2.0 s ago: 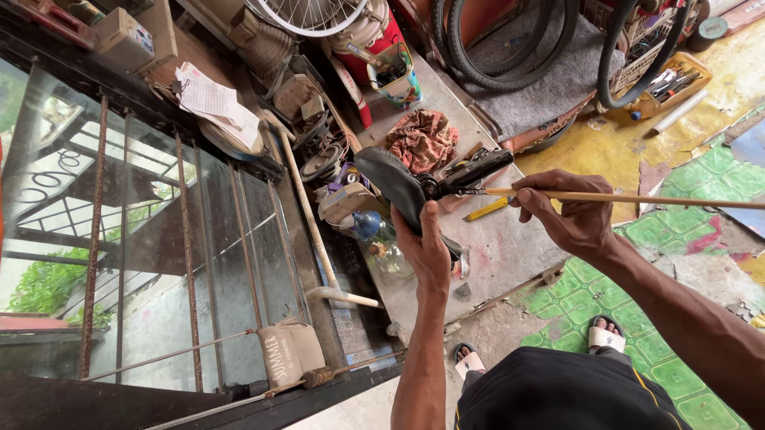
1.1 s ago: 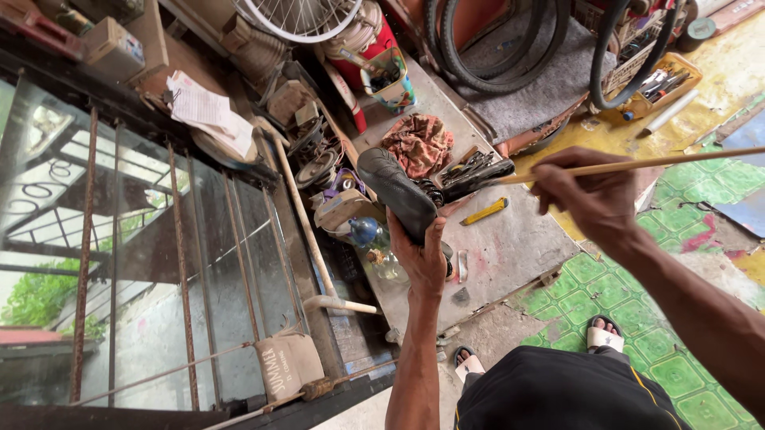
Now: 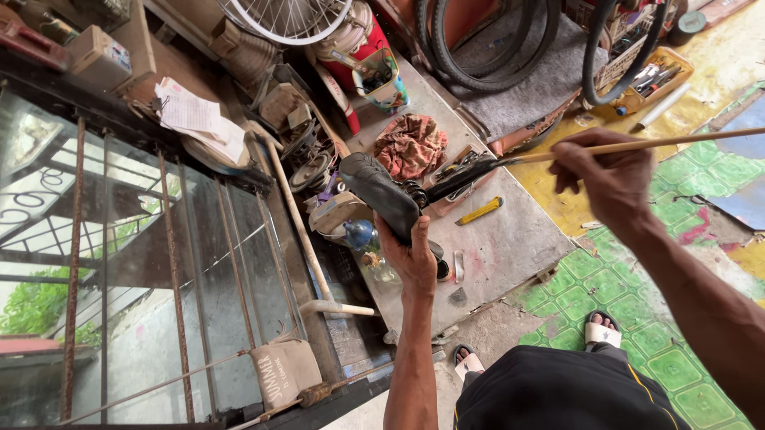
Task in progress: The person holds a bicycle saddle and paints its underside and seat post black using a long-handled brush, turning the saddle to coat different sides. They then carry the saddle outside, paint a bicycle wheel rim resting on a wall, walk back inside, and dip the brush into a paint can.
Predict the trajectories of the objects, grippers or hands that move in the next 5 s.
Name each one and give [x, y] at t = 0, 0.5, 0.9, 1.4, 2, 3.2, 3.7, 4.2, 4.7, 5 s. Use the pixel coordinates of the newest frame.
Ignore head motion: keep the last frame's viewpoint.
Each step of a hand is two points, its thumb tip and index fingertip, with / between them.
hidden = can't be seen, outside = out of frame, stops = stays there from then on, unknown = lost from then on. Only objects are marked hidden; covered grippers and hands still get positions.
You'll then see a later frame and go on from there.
black bicycle saddle with seat post: [387, 196] [380, 198] [380, 200] [381, 205] [397, 204] [400, 219] [390, 220] [399, 220] stops
long wooden-handled paintbrush: [639, 145] [640, 154] [644, 154] [643, 172] [654, 184] [626, 148] [640, 149] [641, 147] [643, 143] [649, 145]
left hand: [423, 215]/[389, 198] [416, 217]/[386, 200] [414, 218]/[388, 202] [398, 214]/[396, 205] [391, 208]/[414, 208] [447, 253]/[396, 215] [438, 250]/[397, 222] [447, 251]/[398, 216] [446, 249]/[386, 217] [444, 249]/[382, 217]
right hand: [564, 146]/[560, 149] [578, 147]/[574, 155] [580, 144]/[574, 154] [574, 156]/[566, 157] [571, 171]/[565, 166] [545, 167]/[540, 172] [564, 162]/[559, 169] [555, 164]/[552, 170] [563, 156]/[561, 163] [572, 156]/[571, 159]

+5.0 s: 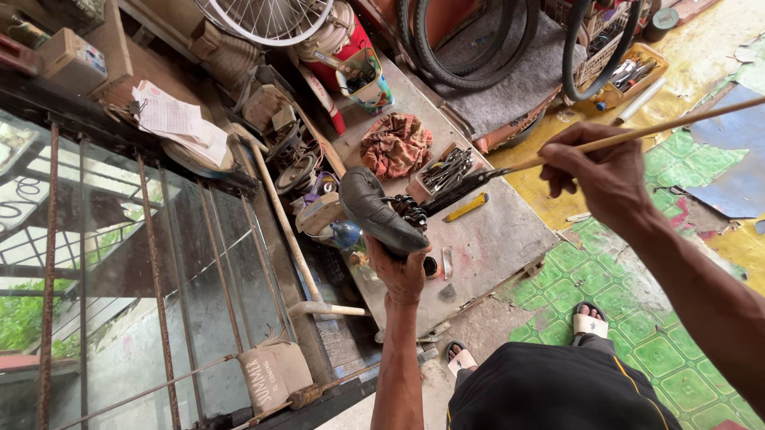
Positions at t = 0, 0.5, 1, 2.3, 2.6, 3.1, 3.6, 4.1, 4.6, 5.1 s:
black bicycle saddle with seat post: [382, 215] [361, 250] [350, 292] [359, 300] [368, 285] [387, 272] [379, 270] [383, 273] [391, 282] [431, 307]
long wooden-handled paintbrush: [624, 137] [525, 232] [468, 242] [541, 196] [566, 174] [598, 159] [606, 158] [597, 167] [572, 176] [574, 171]
left hand: [431, 246]/[369, 216] [411, 272]/[357, 251] [393, 310]/[345, 290] [397, 319]/[346, 295] [403, 298]/[354, 277] [413, 291]/[358, 269] [415, 286]/[367, 257] [421, 283]/[366, 248] [444, 284]/[371, 237] [417, 272]/[410, 264]
right hand: [552, 150]/[551, 153] [485, 246]/[484, 243] [438, 254]/[442, 250] [508, 194]/[507, 200] [549, 177]/[547, 186] [563, 162]/[560, 168] [565, 163]/[563, 171] [545, 181]/[540, 186] [507, 198]/[504, 204] [513, 197]/[512, 201]

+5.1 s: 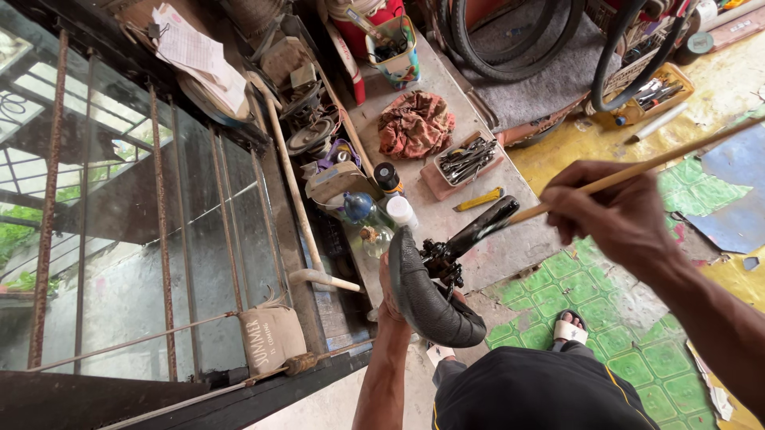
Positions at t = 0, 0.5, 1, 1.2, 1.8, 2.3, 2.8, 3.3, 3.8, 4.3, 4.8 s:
black bicycle saddle with seat post: [428, 293] [429, 292] [427, 284] [424, 285] [402, 241] [457, 226] [471, 243] [427, 271] [405, 313] [400, 324] [403, 317]
long wooden-handled paintbrush: [622, 176] [629, 183] [638, 175] [647, 168] [619, 237] [577, 258] [566, 283] [568, 224] [478, 230] [462, 232] [468, 227]
left hand: [420, 256]/[414, 247] [425, 253]/[416, 247] [421, 252]/[414, 245] [421, 258]/[410, 241] [443, 265]/[389, 238] [477, 256]/[420, 227] [432, 223]/[475, 222] [377, 250]/[414, 247] [358, 290]/[394, 287] [353, 301]/[390, 295] [356, 295]/[391, 295]
right hand: [551, 193]/[547, 197] [557, 196]/[553, 200] [560, 186]/[555, 187] [583, 172]/[578, 176] [572, 212]/[554, 201] [479, 230]/[485, 194] [493, 275]/[486, 242] [531, 216]/[518, 202] [446, 239]/[449, 237] [436, 240]/[441, 238] [439, 232]/[444, 233]

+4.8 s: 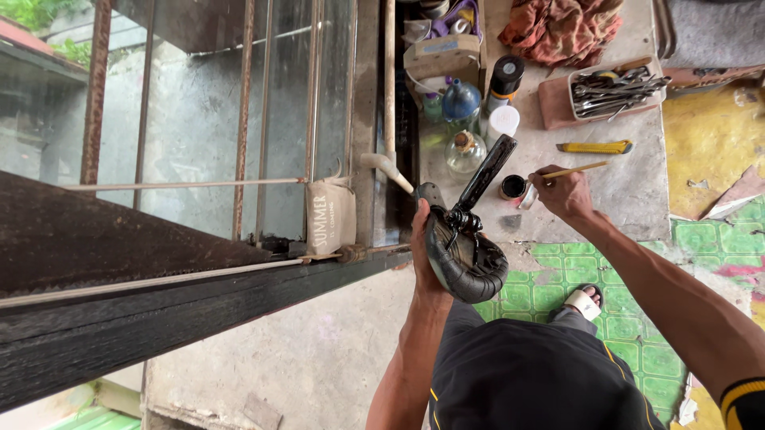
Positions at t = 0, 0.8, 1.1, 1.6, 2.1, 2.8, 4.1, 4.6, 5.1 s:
black bicycle saddle with seat post: [460, 245] [529, 219] [535, 218] [534, 219] [535, 219] [534, 220] [540, 222] stops
long wooden-handled paintbrush: [562, 173] [746, 230] outside outside outside outside outside outside outside
left hand: [418, 203]/[457, 217] [499, 164]/[508, 171] [515, 162]/[516, 172] [511, 158]/[522, 173] [515, 160]/[526, 179] [516, 159]/[529, 174] [526, 159]/[559, 182] [530, 164]/[573, 193] [527, 162]/[560, 183]
right hand: [525, 167]/[529, 169] [667, 217]/[663, 202] [713, 210]/[711, 200] [699, 222]/[705, 212] [704, 213]/[709, 204] outside outside outside outside

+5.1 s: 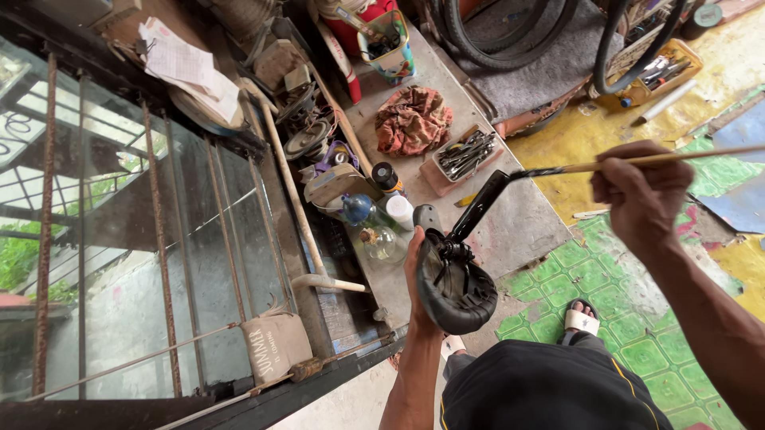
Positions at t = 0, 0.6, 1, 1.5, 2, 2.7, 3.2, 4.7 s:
long wooden-handled paintbrush: [646, 160] [639, 169] [637, 168] [636, 178] [628, 177] [644, 180] [640, 193] [661, 153]
left hand: [417, 231]/[448, 236] [420, 235]/[424, 230] [421, 235]/[421, 229] [427, 234]/[422, 226] [435, 238]/[419, 222] [432, 241]/[418, 227] [440, 243]/[421, 229] [430, 251]/[412, 228]
right hand: [613, 162]/[605, 169] [583, 176]/[580, 177] [582, 175]/[576, 178] [574, 185]/[566, 186] [559, 193]/[554, 196] [595, 185]/[585, 187] [566, 203]/[560, 200] [607, 154]/[602, 158]

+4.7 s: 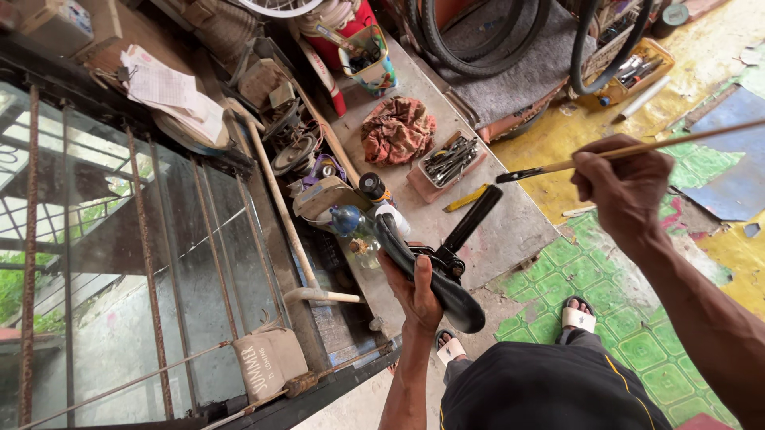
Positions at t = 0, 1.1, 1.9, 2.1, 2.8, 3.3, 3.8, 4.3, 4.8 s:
black bicycle saddle with seat post: [433, 275] [387, 313] [383, 334] [381, 332] [406, 290] [422, 273] [426, 269] [427, 268] [437, 260]
long wooden-handled paintbrush: [633, 149] [485, 227] [458, 234] [462, 232] [573, 164] [617, 154] [626, 172] [633, 168] [634, 172]
left hand: [419, 257]/[401, 236] [352, 296]/[354, 281] [354, 321]/[353, 307] [354, 318]/[354, 305] [377, 271]/[372, 254] [399, 251]/[396, 239] [403, 246]/[400, 231] [402, 241]/[403, 228] [430, 242]/[411, 227]
right hand: [583, 153]/[578, 157] [449, 241]/[449, 237] [433, 243]/[435, 238] [432, 244]/[432, 238] [538, 176]/[533, 181] [570, 163]/[564, 164] [573, 175]/[566, 178] [586, 169]/[578, 172] [569, 181]/[562, 184]

